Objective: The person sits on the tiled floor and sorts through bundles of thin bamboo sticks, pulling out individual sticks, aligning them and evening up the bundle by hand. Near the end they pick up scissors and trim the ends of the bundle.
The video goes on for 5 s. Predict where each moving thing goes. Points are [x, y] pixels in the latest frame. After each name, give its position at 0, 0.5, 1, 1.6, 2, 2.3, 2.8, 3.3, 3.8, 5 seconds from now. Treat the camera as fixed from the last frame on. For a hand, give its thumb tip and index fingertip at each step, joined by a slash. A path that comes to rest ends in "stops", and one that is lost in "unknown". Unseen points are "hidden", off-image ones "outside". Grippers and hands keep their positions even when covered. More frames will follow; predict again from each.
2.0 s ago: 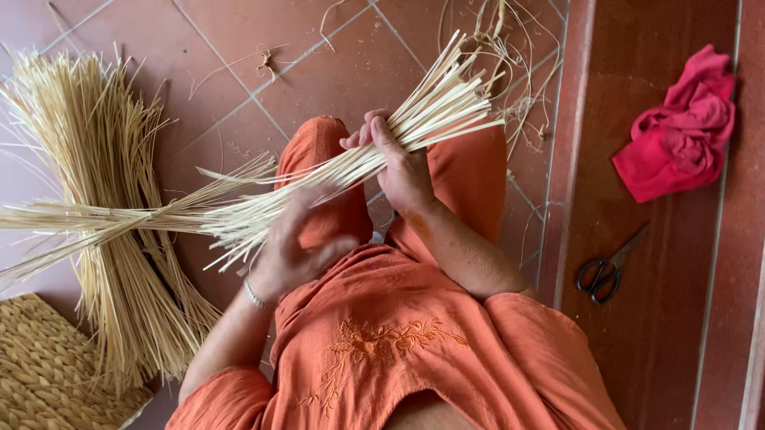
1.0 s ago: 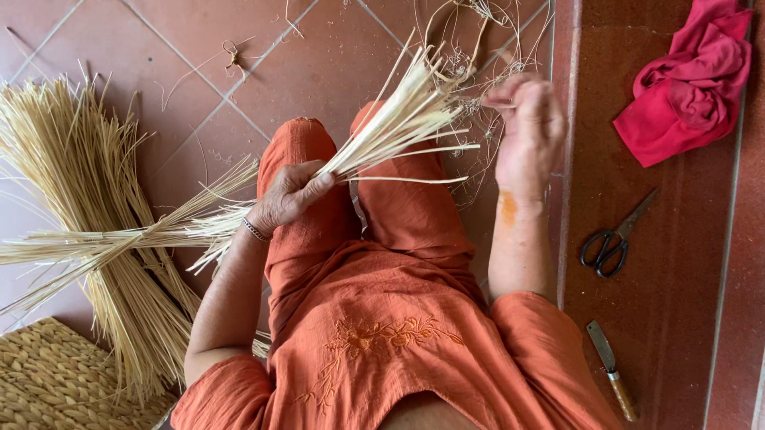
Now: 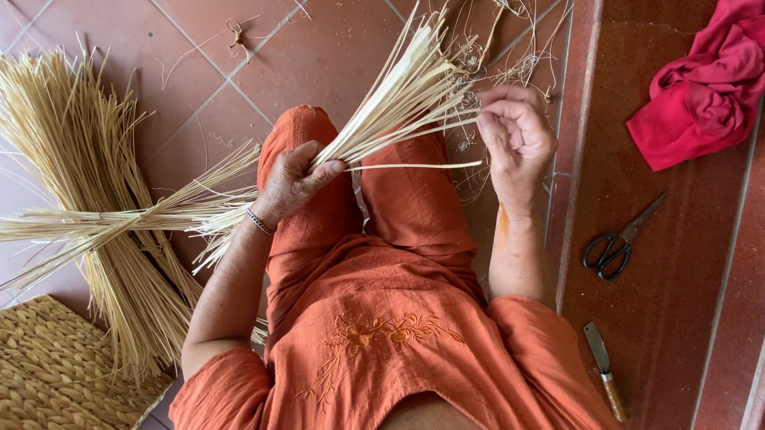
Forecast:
bundle of thin bamboo sticks: [327, 156] [333, 153] [332, 148] [328, 155] [326, 158] [325, 156] [321, 153] [331, 156] [223, 162] [237, 134]
left hand: [341, 168]/[327, 172] [344, 166]/[330, 168] [345, 156]/[326, 164] [331, 148]/[341, 166] [323, 147]/[338, 158] [317, 145]/[334, 155] [311, 141]/[335, 154] [338, 153]/[342, 145] [297, 78]/[269, 31] outside
right hand: [482, 113]/[483, 112] [484, 105]/[490, 111] [374, 174]/[382, 175] [395, 121]/[395, 116] [403, 123]/[401, 101] [405, 127]/[401, 116] [408, 126]/[405, 126] [402, 126]/[395, 64] [357, 22]/[329, 18] outside

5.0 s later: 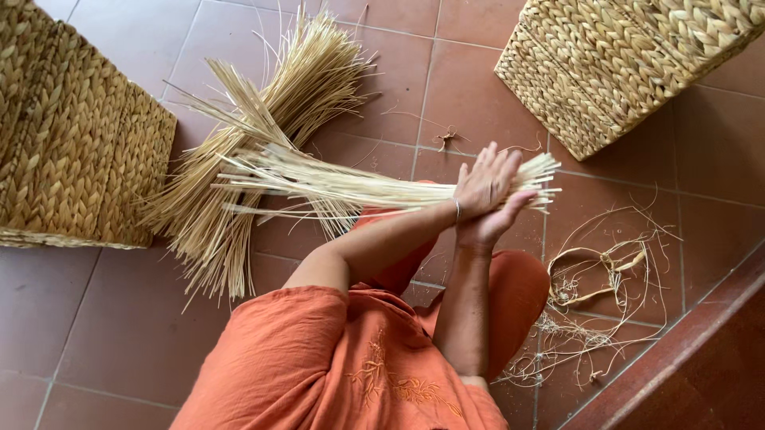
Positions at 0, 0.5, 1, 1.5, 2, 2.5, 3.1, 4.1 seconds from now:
bundle of thin bamboo sticks: [382, 191] [385, 193] [394, 167] [391, 127] [424, 119] [427, 133] [439, 134] [455, 156]
left hand: [531, 192]/[516, 156] [527, 194]/[525, 159] [470, 261]/[469, 224] [444, 146]/[467, 142] [437, 161]/[465, 152] [446, 164]/[469, 161] [454, 172]/[479, 175] [468, 165]/[483, 175]
right hand: [533, 195]/[511, 163] [525, 182]/[499, 167] [572, 219]/[543, 215] [534, 214]/[550, 208] [440, 184]/[466, 160] [453, 178]/[472, 157] [462, 183]/[477, 166] [494, 175]/[511, 164]

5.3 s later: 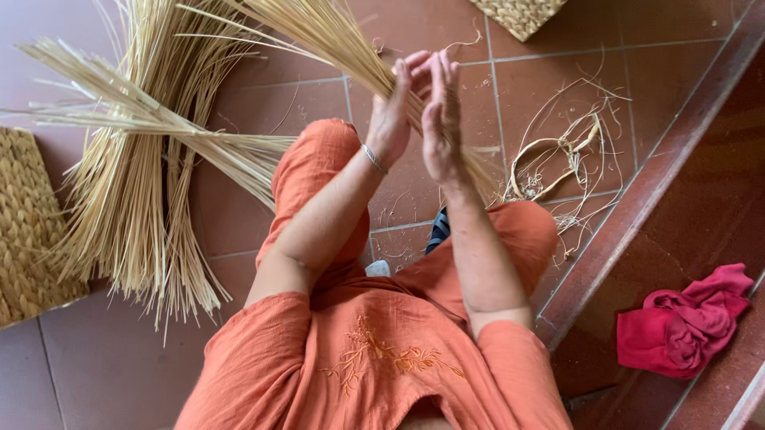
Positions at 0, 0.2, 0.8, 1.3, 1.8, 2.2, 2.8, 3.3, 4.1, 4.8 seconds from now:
bundle of thin bamboo sticks: [373, 74] [396, 75] [393, 73] [426, 86] [444, 107] [427, 100] [423, 107] [434, 114] [434, 116] [390, 99]
left hand: [395, 66]/[420, 56] [411, 83]/[431, 68] [416, 68]/[432, 92] [431, 104]/[446, 108] [442, 116]/[459, 122] [435, 116]/[436, 125] [434, 118]/[435, 127] [444, 133]/[445, 131] [444, 129]/[447, 133] [406, 90]/[413, 92]
right hand: [435, 104]/[445, 57] [419, 84]/[428, 47] [426, 66]/[461, 29] [466, 59]/[472, 57] [554, 75]/[556, 84] [533, 96]/[534, 88] [483, 112]/[481, 113] [495, 120]/[526, 76] [475, 116]/[473, 120] [538, 126]/[525, 132]

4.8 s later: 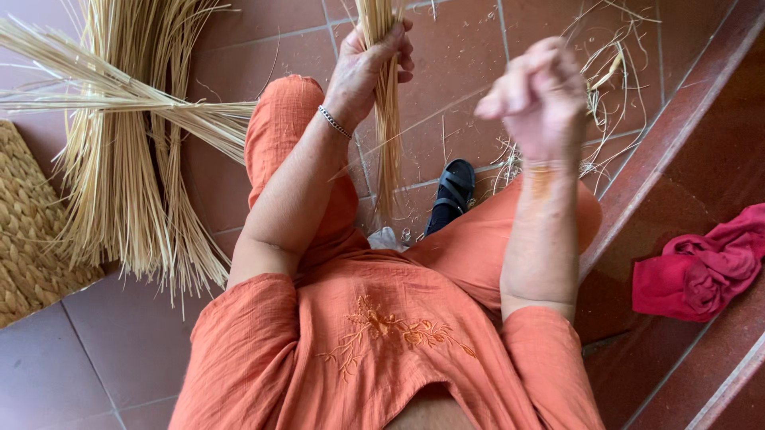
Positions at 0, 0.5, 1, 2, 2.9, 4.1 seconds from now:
bundle of thin bamboo sticks: [380, 42] [423, 48] [457, 68] [459, 82] [446, 82] [446, 75]
left hand: [397, 29]/[406, 30] [440, 59]/[450, 62] [466, 83]/[471, 74] [455, 78]/[464, 98] [440, 60]/[454, 75] [454, 74]/[461, 79]
right hand: [555, 60]/[539, 69] [542, 19]/outside outside [520, 29]/[526, 17] [538, 25]/[552, 10] [519, 31]/[539, 6]

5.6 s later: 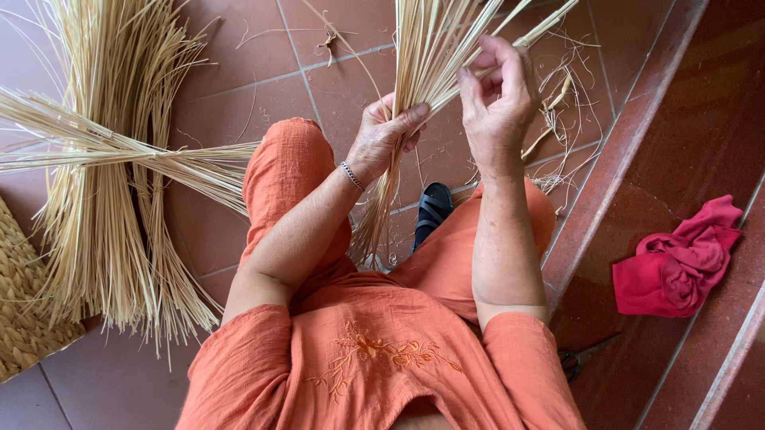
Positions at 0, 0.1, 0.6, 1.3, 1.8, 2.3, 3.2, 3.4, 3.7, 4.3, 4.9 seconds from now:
bundle of thin bamboo sticks: [412, 98] [412, 98] [409, 98] [414, 101] [405, 82] [384, 92] [337, 77] [345, 79] [312, 69] [318, 81] [339, 79]
small bunch of thin bamboo sticks: hidden hidden hidden hidden hidden [445, 76] [453, 73] [481, 71] [526, 73] [505, 91] [461, 72]
left hand: [423, 110]/[421, 113] [423, 110]/[421, 113] [419, 109]/[424, 115] [424, 114]/[426, 113] [410, 95]/[420, 99] [400, 101]/[406, 100] [353, 66]/[364, 62] [366, 71]/[378, 72] [329, 61]/[347, 64] [314, 58]/[327, 40] [352, 59]/[356, 52]
right hand: [461, 66]/[481, 44] [463, 64]/[483, 50] [481, 62]/[492, 56] [481, 67]/[483, 57] [453, 78]/[464, 79] [456, 66]/[459, 69] [487, 62]/[491, 52] [505, 55]/[510, 52] [627, 69]/[624, 58] [516, 99]/[522, 85] [434, 67]/[442, 75]

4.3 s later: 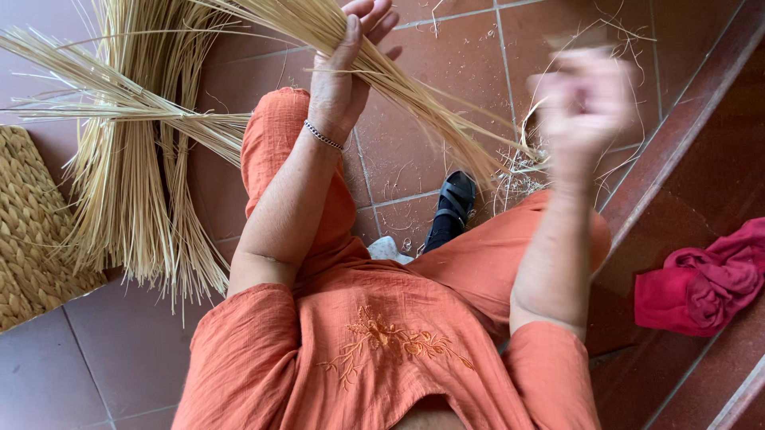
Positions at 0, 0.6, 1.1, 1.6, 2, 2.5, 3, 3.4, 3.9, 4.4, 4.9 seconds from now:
bundle of thin bamboo sticks: [353, 50] [376, 50] [377, 63] [376, 63] [378, 67] [387, 71] [389, 68] [376, 64] [380, 57] [396, 60] [416, 62]
small bunch of thin bamboo sticks: [556, 78] [510, 52] [471, 73] [456, 65] [456, 72] [459, 73] [429, 78] [467, 64] [453, 62] [470, 62] [490, 73]
left hand: [351, 24]/[366, 5] [391, 28]/[397, 21] [388, 37]/[394, 24] [374, 28]/[387, 7] [368, 27]/[387, 17] [361, 21]/[394, 11] [363, 23]/[392, 2] [374, 24]/[385, 28] [425, 53]/[421, 39] [429, 56]/[426, 63] [448, 65]/[442, 74]
right hand: [567, 88]/[577, 72] [481, 44]/[489, 54] [439, 94]/[443, 62] [454, 75]/[453, 75] [456, 82]/[451, 64] [443, 86]/[447, 88] [418, 97]/[422, 89] [447, 70]/[447, 71] [432, 69]/[439, 73] [456, 55]/[459, 55] [495, 41]/[491, 47]

